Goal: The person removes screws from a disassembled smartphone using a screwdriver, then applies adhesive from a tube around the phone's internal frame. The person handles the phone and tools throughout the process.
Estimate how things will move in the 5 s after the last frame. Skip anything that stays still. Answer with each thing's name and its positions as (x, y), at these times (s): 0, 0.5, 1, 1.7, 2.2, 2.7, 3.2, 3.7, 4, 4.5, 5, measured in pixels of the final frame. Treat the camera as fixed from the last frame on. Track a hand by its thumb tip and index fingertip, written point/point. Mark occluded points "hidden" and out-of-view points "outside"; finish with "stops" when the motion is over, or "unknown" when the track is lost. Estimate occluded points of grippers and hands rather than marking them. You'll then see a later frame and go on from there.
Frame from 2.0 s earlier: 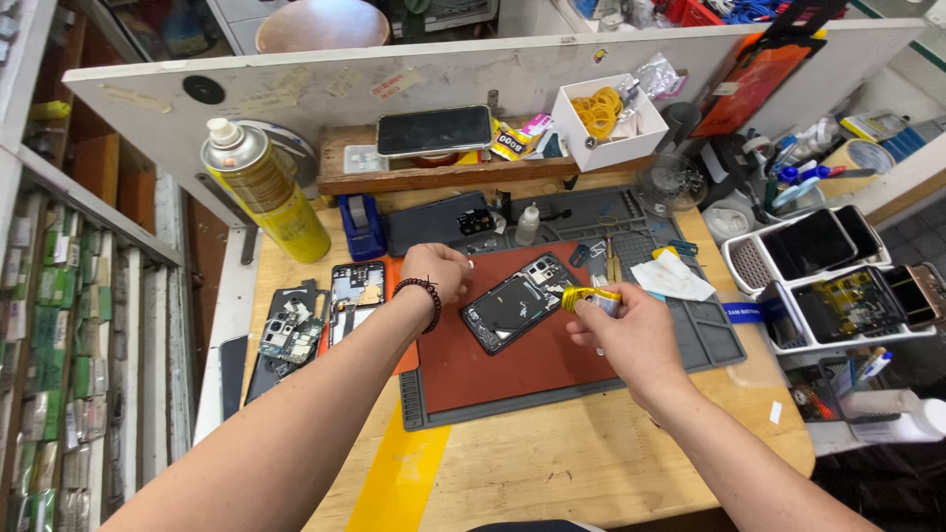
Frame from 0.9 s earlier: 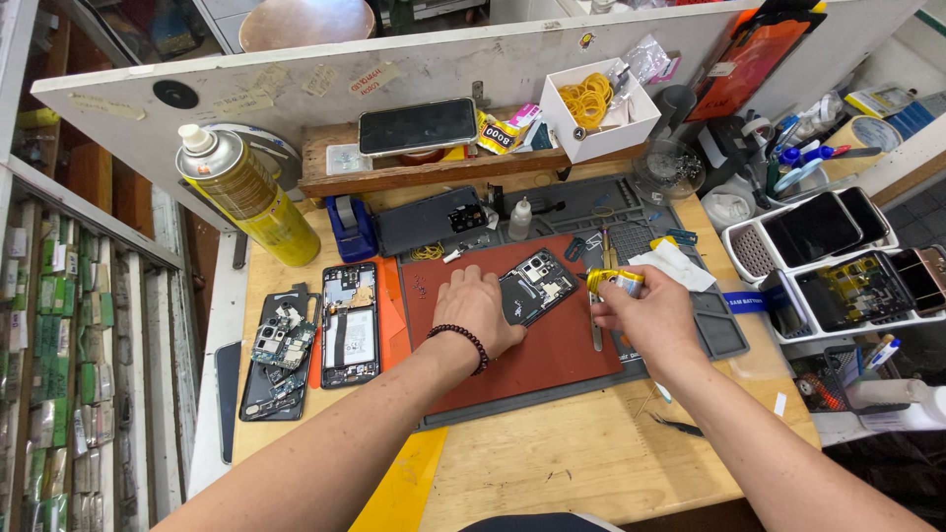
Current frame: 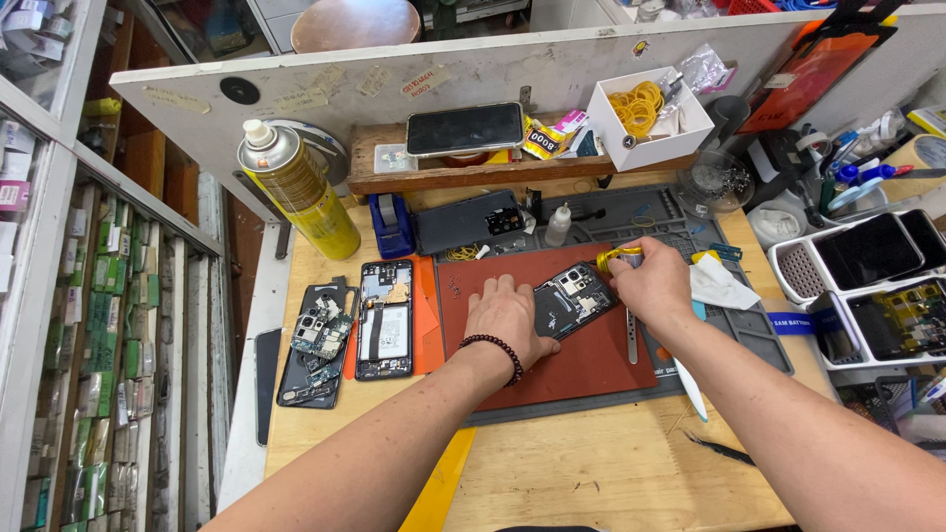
black smartphone with open back and charging coil: (562, 306) (561, 305) (561, 305) (560, 306) (561, 305) (560, 305) (565, 326) (569, 315) (564, 318) (552, 309) (553, 311)
yellow adhesive tube: (619, 259) (622, 257) (627, 261) (637, 273) (651, 290) (659, 301) (672, 290) (670, 286) (636, 273) (603, 253) (601, 256)
right hand: (612, 263)/(618, 258) (614, 264)/(619, 261) (620, 266)/(624, 262) (630, 278)/(637, 271) (646, 296)/(653, 288) (651, 303)/(654, 300) (663, 294)/(664, 291) (660, 289)/(662, 286) (627, 275)/(632, 271) (595, 255)/(600, 250) (594, 257)/(598, 252)

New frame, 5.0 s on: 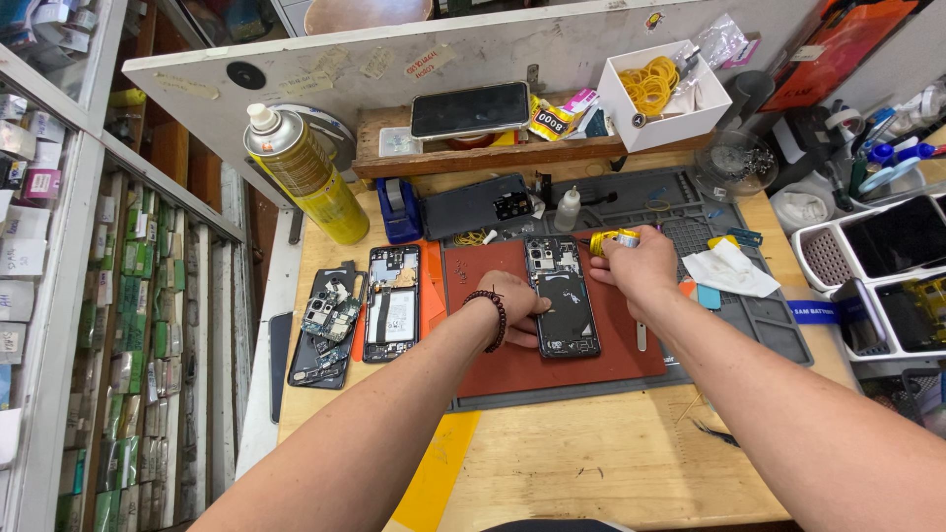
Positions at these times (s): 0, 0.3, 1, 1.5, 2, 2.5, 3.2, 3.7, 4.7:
black smartphone with open back and charging coil: (562, 297) (562, 295) (561, 296) (561, 295) (561, 294) (562, 295) (560, 296) (560, 295) (535, 283)
yellow adhesive tube: (613, 241) (615, 244) (621, 261) (623, 274) (626, 289) (630, 300) (634, 313) (637, 323) (674, 305)
right hand: (606, 242)/(610, 237) (608, 247)/(613, 243) (612, 263)/(620, 255) (615, 274)/(619, 272) (621, 288)/(623, 282) (624, 299)/(625, 297) (626, 312)/(630, 305) (630, 323)/(632, 318) (670, 302)/(667, 294)

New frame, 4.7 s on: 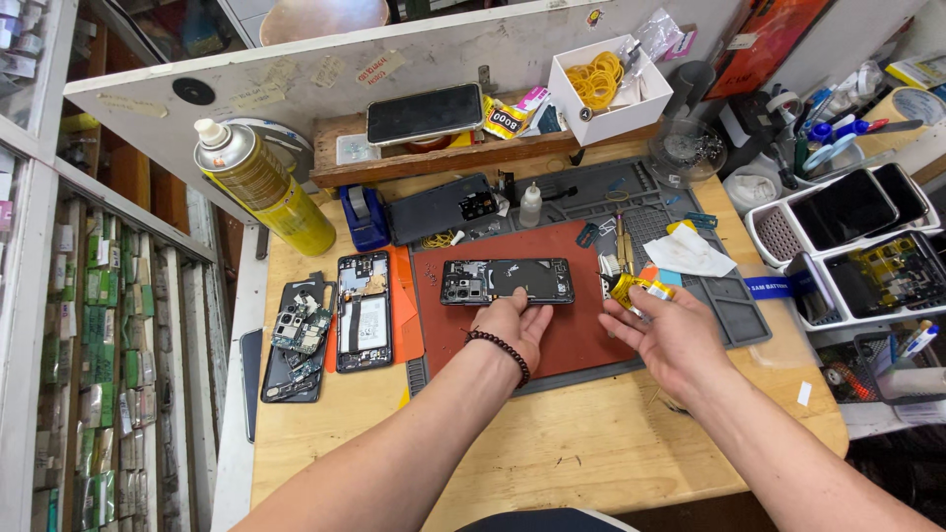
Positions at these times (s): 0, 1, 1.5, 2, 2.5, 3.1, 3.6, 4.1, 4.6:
yellow adhesive tube: (640, 291) (585, 234) (568, 234) (566, 235) (570, 236) (577, 240) (585, 250) (595, 262) (600, 269)
left hand: (521, 292)/(517, 289) (533, 304)/(514, 267) (530, 317)/(521, 277) (528, 314)/(521, 281) (523, 311)/(522, 281) stops
right hand: (636, 289)/(634, 282) (575, 238)/(580, 236) (562, 241)/(566, 234) (563, 242)/(566, 235) (565, 240)/(569, 235) (573, 244)/(576, 236) (580, 254)/(584, 247) (590, 264)/(593, 256) (596, 275)/(600, 267)

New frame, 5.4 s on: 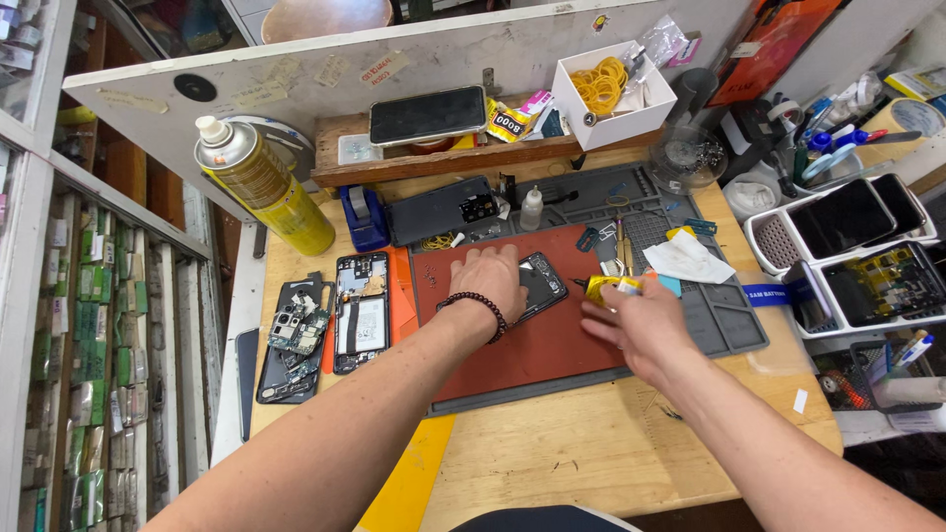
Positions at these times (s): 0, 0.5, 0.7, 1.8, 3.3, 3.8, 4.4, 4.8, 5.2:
yellow adhesive tube: (612, 288) (586, 269) (567, 249) (572, 247) (583, 286) (587, 302) (593, 330) (597, 339) (598, 345)
left hand: (521, 295)/(507, 267) (521, 282)/(488, 270) (502, 286)/(469, 276) (500, 298)/(499, 286) stops
right hand: (606, 290)/(608, 281) (581, 268)/(582, 263) (562, 248)/(562, 240) (564, 247)/(570, 244) (576, 286)/(579, 283) (582, 303)/(584, 298) (589, 332)/(591, 326) (593, 343)/(596, 336) (596, 351)/(597, 344)

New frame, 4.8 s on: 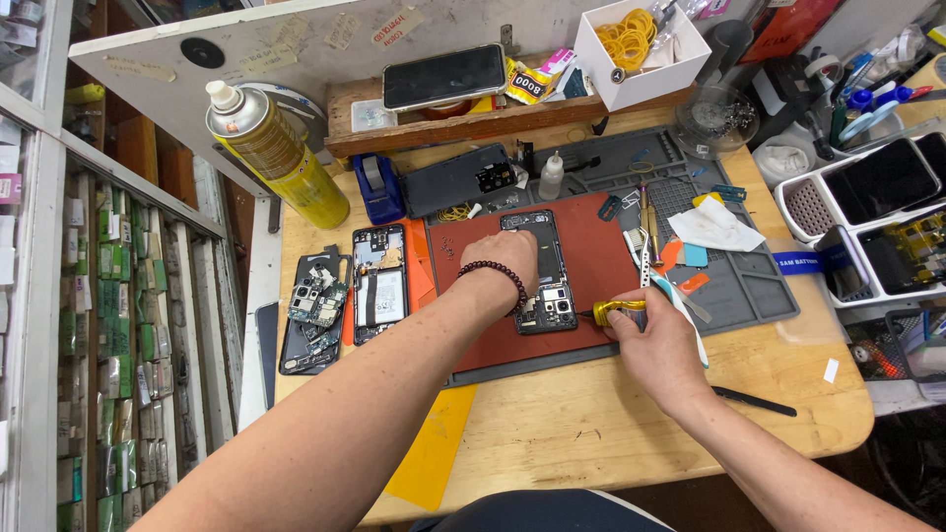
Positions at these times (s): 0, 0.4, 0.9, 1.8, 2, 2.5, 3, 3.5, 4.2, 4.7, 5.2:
yellow adhesive tube: (618, 310) (619, 316) (612, 282) (620, 316) (618, 319) (627, 229) (568, 219) (492, 228) (546, 226) (535, 222) (420, 206)
left hand: (517, 270)/(518, 260) (516, 272)/(518, 265) (516, 272)/(519, 264) (517, 274)/(519, 262) (517, 275)/(518, 264) (515, 279)/(523, 263) (564, 223)/(570, 228) (490, 226)/(496, 226) (554, 221)/(559, 223) (540, 216)/(544, 218) (426, 201)/(427, 198)
right hand: (614, 314)/(617, 307) (617, 322)/(618, 316) (608, 287)/(611, 279) (615, 320)/(618, 311) (615, 326)/(619, 315) (620, 232)/(629, 217) (582, 220)/(578, 219) (660, 216)/(661, 212) (714, 238)/(715, 240) (729, 244)/(732, 255) (655, 237)/(657, 235)

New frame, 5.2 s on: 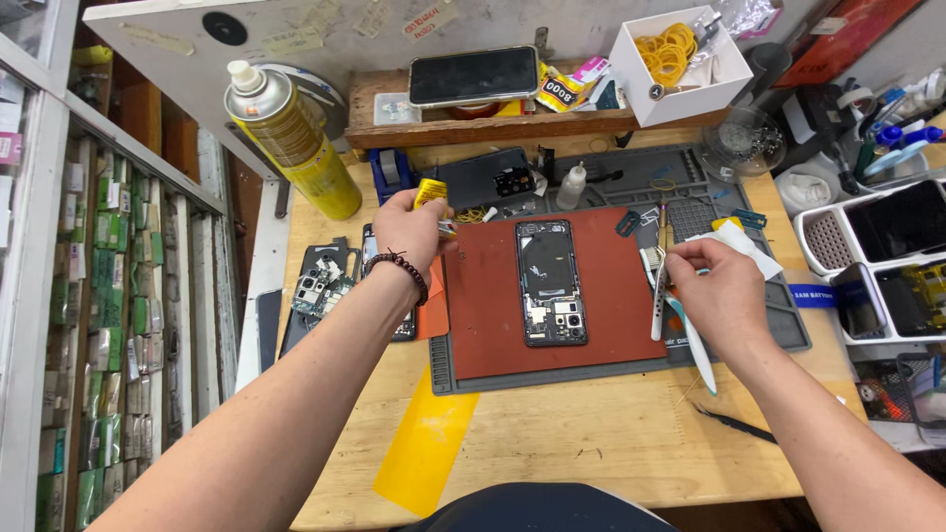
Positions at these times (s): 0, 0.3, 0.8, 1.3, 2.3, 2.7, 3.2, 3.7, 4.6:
yellow adhesive tube: (433, 204) (430, 232) (454, 230) (467, 237) (550, 211) (550, 209) (543, 216) (549, 229) (571, 248)
small white tube cap: (489, 214) (489, 214) (495, 204) (502, 194) (588, 153) (586, 158) (572, 194) (578, 217) (609, 246)
left hand: (440, 200)/(441, 196) (439, 230)/(440, 226) (460, 228)/(460, 224) (476, 237)/(477, 231) (561, 214)/(568, 197) (562, 215)/(568, 201) (558, 228)/(564, 212) (560, 243)/(563, 226) (579, 264)/(557, 234)
right hand: (670, 256)/(671, 254) (559, 241)/(559, 222) (510, 220)/(483, 215) (506, 202)/(502, 188) (603, 139)/(599, 132) (600, 140)/(597, 131) (577, 174)/(579, 191) (582, 204)/(586, 222) (617, 231)/(618, 262)

